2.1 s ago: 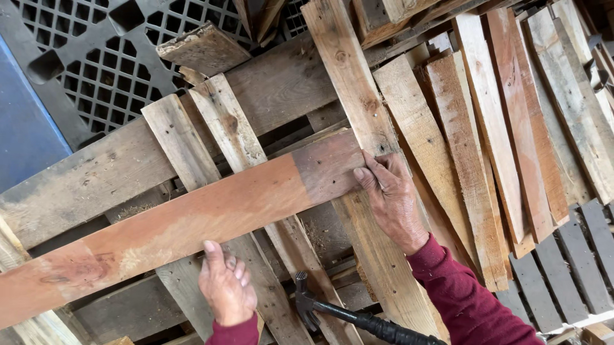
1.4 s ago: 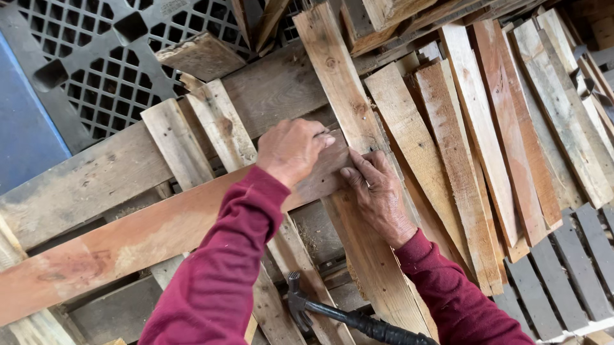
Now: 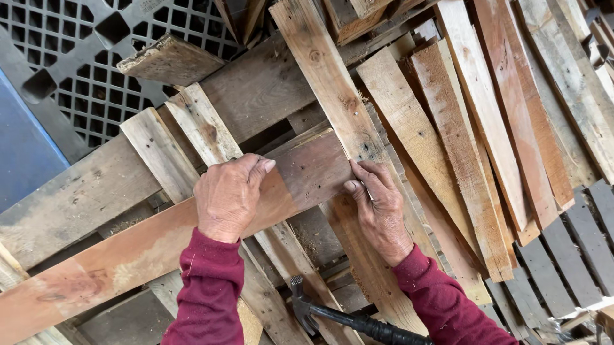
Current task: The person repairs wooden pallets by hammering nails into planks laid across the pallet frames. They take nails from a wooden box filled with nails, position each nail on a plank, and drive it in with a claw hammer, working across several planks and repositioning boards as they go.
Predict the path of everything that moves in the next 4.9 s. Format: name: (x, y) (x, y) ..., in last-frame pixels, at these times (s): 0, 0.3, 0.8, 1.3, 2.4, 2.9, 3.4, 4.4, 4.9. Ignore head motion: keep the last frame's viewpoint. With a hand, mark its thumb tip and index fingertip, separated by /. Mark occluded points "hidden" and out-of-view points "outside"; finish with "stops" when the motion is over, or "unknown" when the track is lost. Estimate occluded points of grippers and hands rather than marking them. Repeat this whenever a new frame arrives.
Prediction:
reddish wooden plank: (163, 244) (166, 242) (166, 257) (170, 249) (145, 241) stops
black-handled claw hammer: (350, 321) (350, 321) (350, 321) (350, 321) (350, 321) (364, 313) (391, 226) (415, 216) (394, 209)
handful of nails: (259, 165) (254, 167) hidden hidden (297, 208) (288, 236) (315, 134) (283, 128) (255, 135)
left hand: (272, 164)/(260, 174) (271, 162)/(263, 168) (270, 164)/(270, 170) (286, 151)/(283, 154) (284, 181)/(297, 172) (268, 210)/(280, 211) (333, 129)/(329, 123) (272, 117)/(282, 121) (262, 126)/(268, 126)
right hand: (348, 184)/(349, 164) (349, 183)/(350, 162) (353, 179)/(352, 160) (355, 177)/(355, 156) (358, 197)/(365, 168) (396, 327)/(393, 304) (391, 262)/(395, 249) (436, 250)/(424, 252) (425, 232)/(419, 234)

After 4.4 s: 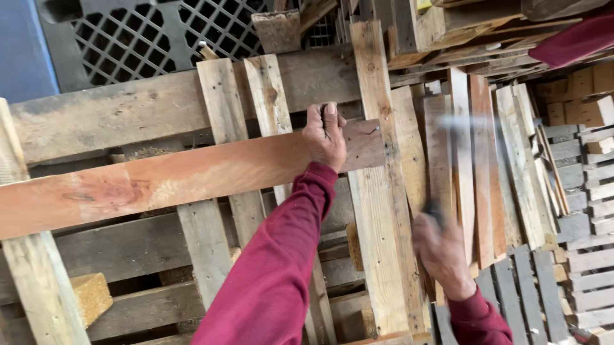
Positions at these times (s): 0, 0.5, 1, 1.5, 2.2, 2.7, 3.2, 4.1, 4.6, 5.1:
black-handled claw hammer: (436, 182) (410, 189) (407, 194) (412, 196) (414, 193) (263, 190) (100, 229) (138, 230) (102, 223) (2, 220)
handful of nails: (336, 117) (315, 114) (313, 115) (309, 117) (246, 167) (202, 203) (58, 256) outside outside outside
left hand: (333, 105)/(335, 112) (326, 108)/(325, 112) (322, 109)/(322, 113) (319, 106)/(320, 109) (319, 88)/(327, 94) (187, 192)/(183, 186) (35, 241)/(48, 241) outside (1, 180)/outside (13, 174)/(10, 170)
right hand: (438, 215)/(423, 223) (422, 214)/(414, 220) (417, 208)/(412, 217) (425, 220)/(420, 230) (419, 207)/(412, 211) (284, 212)/(288, 216) (136, 243)/(150, 242) (160, 259)/(176, 259) (121, 254)/(146, 248) (45, 251)/(77, 239)

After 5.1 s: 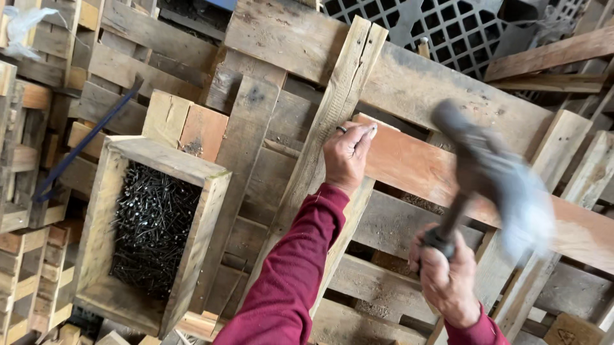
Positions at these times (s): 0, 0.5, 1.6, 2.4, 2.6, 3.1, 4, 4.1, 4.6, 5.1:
reddish wooden plank: (556, 224) (556, 224) (556, 224) (513, 187) (508, 204) (508, 200) (504, 187) (500, 183) (513, 182) (527, 186)
black-handled claw hammer: (456, 211) (485, 196) (391, 245) (406, 146) (414, 131) (412, 117) (397, 271) (393, 273) (378, 272) (400, 241)
left hand: (371, 130)/(372, 126) (346, 123)/(349, 119) (376, 107)/(363, 119) (362, 154)/(351, 145) (363, 150)/(351, 142) (363, 153)/(354, 143) (343, 167)/(337, 152) (340, 170)/(335, 156) (340, 168)/(332, 153) (344, 157)/(339, 147)
right hand: (425, 240)/(420, 232) (438, 230)/(434, 221) (385, 277)/(390, 283) (437, 196)/(442, 180) (447, 166)/(467, 164) (448, 143)/(474, 147) (398, 295)/(402, 287) (391, 294)/(396, 285) (385, 291)/(392, 278) (396, 270)/(402, 271)

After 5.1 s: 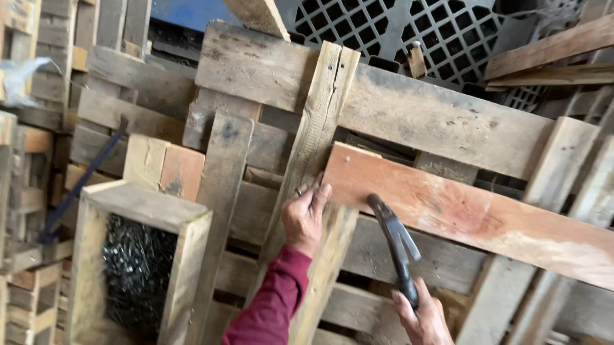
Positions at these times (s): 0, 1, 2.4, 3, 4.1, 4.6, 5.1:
black-handled claw hammer: (400, 264) outside (523, 199) (425, 248) (384, 234) (401, 225) (398, 237)
left hand: (326, 186)/(321, 174) (342, 170)/(340, 165) (294, 162)/(308, 172) (298, 188)/(310, 191) (350, 165)/(348, 161) (305, 161)/(308, 166) (297, 161)/(295, 157)
right hand: (398, 297)/(404, 296) (492, 280)/(467, 261) (464, 246)/(459, 243) (404, 279)/(403, 277) (390, 275)/(392, 281) (409, 257)/(411, 262) (409, 257)/(404, 266)

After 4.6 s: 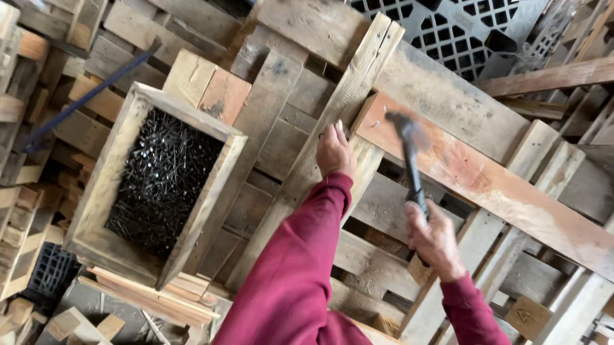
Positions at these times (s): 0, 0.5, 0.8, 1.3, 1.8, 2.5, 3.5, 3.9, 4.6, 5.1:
black-handled claw hammer: (413, 180) (422, 177) outside (613, 169) outside (408, 180) (417, 207) (411, 187) (558, 241) (611, 257)
left hand: (338, 118)/(336, 125) (334, 115)/(330, 113) (331, 115)/(326, 109) (333, 119)/(327, 116) (333, 116)/(330, 121) (334, 119)/(332, 128) (397, 120)/(396, 116) (396, 127)/(396, 121) (355, 73)/(354, 75) (354, 78)/(353, 76)
right hand: (417, 205)/(415, 212) (431, 191)/(421, 202) (555, 258)/(517, 236) (511, 223)/(487, 193) (559, 235)/(521, 217) (414, 200)/(409, 211) (406, 229)/(403, 237) (410, 213)/(402, 222) (501, 232)/(479, 226) (534, 240)/(506, 233)

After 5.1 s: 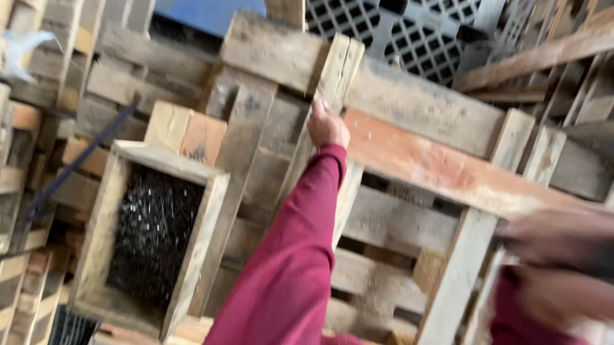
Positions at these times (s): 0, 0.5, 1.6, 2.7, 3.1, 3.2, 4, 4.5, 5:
reddish wooden plank: (489, 187) (489, 187) (489, 187) (489, 187) (489, 187) (489, 187) (489, 187) (486, 199) (488, 205)
black-handled claw hammer: (590, 251) (575, 241) (388, 184) (569, 263) outside outside (595, 273) (586, 276) (576, 301)
left hand: (324, 100)/(324, 97) (322, 103)/(323, 101) (312, 94)/(312, 92) (265, 201)/(264, 202) (262, 206)/(259, 205) (262, 205)/(259, 204) (294, 194)/(291, 194) (488, 174)/(480, 172) (480, 183)/(472, 179)
right hand: (514, 241)/(487, 236) (538, 246)/(508, 233) (388, 208)/(387, 217) (578, 300)/(558, 307) outside outside (581, 283)/(572, 295) (569, 293)/(559, 305) (551, 293)/(546, 306)

